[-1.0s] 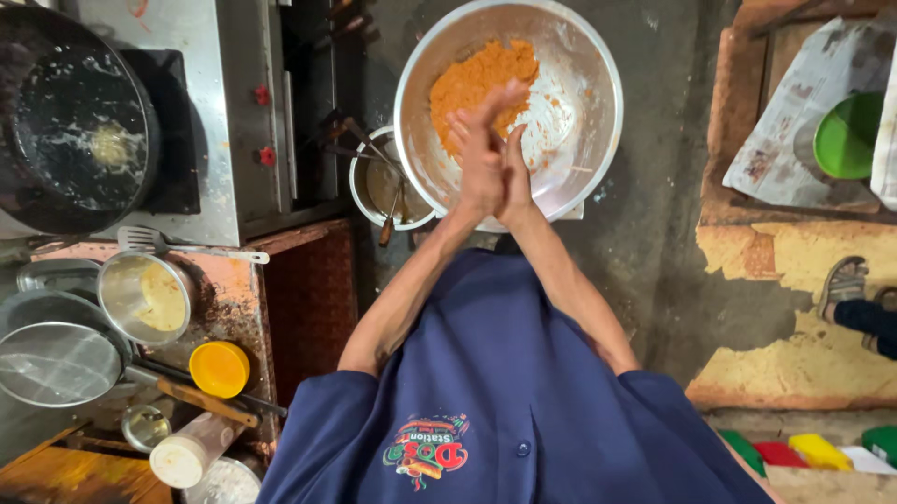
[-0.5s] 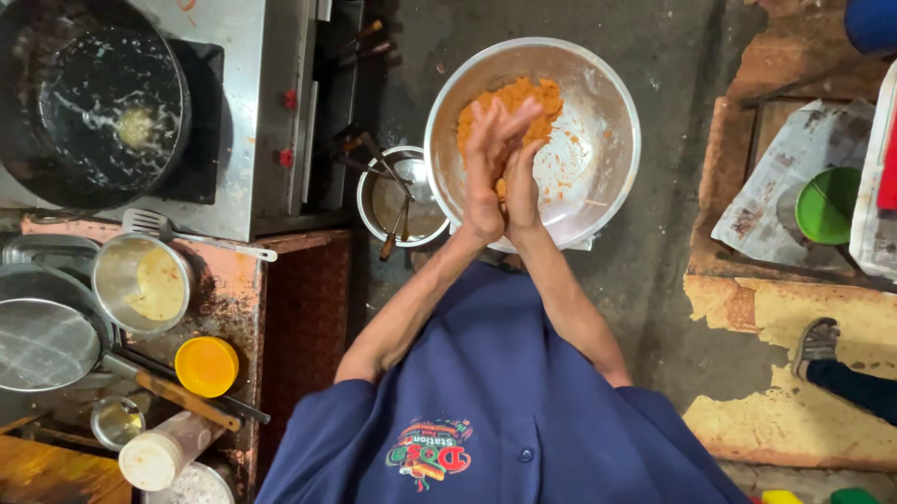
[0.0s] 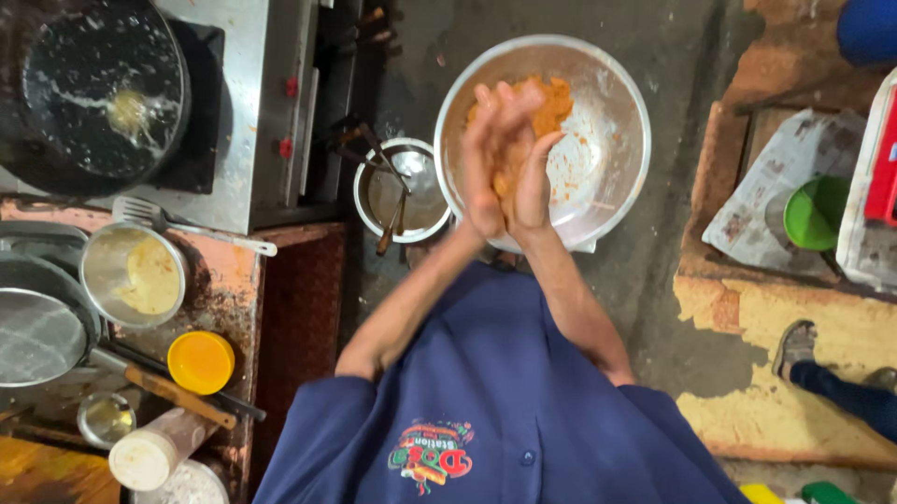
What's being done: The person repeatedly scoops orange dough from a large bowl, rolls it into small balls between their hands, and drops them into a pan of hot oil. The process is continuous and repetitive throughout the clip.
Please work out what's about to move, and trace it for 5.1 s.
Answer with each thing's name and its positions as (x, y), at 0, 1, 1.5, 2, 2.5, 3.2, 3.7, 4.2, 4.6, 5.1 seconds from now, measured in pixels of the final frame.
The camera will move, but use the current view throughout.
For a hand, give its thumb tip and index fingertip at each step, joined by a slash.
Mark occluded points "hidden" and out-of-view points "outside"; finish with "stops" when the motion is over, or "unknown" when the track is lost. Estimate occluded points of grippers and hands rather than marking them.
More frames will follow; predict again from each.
small orange dough ball: (500, 183) (483, 163) (490, 174) (501, 206) (486, 175) (479, 188) (428, 165) (401, 153) (390, 155) hidden
left hand: (489, 190)/(491, 93) (482, 194)/(457, 78) (488, 165)/(470, 79) (468, 221)/(475, 84) (498, 179)/(468, 81) (436, 197)/(434, 77) (409, 200)/(386, 73) (343, 185)/(327, 62) (349, 131)/(379, 104) (216, 117)/(216, 118)
right hand: (560, 137)/(504, 93) (537, 126)/(488, 89) (534, 130)/(485, 85) (554, 132)/(495, 81) (543, 131)/(483, 86) (530, 129)/(478, 85) (494, 122)/(443, 82) (451, 97)/(407, 63) (409, 78)/(389, 19) (443, 124)/(416, 104)

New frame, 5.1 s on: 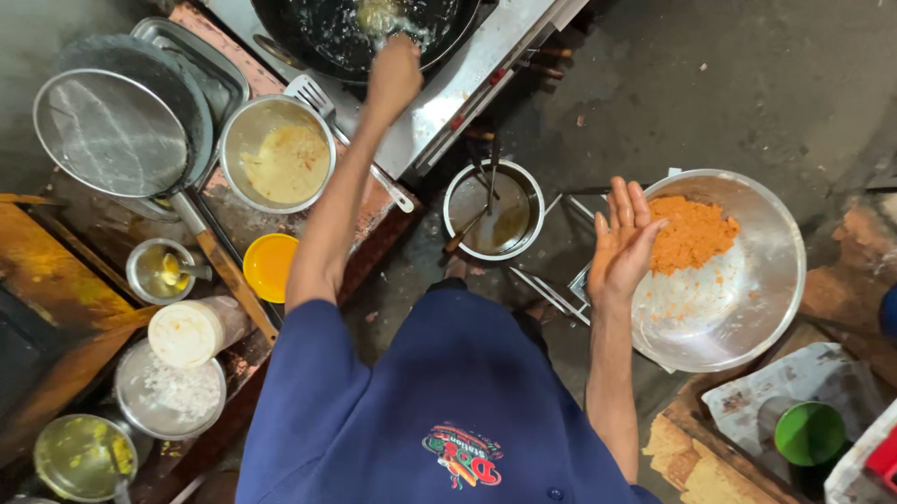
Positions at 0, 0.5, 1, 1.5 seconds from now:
left hand: (416, 60)/(414, 59) (477, 73)/(476, 71) (587, 294)/(595, 284) (578, 270)/(589, 265)
right hand: (668, 224)/(636, 185) (679, 299)/(657, 265) (684, 322)/(659, 299) (657, 317)/(630, 294)

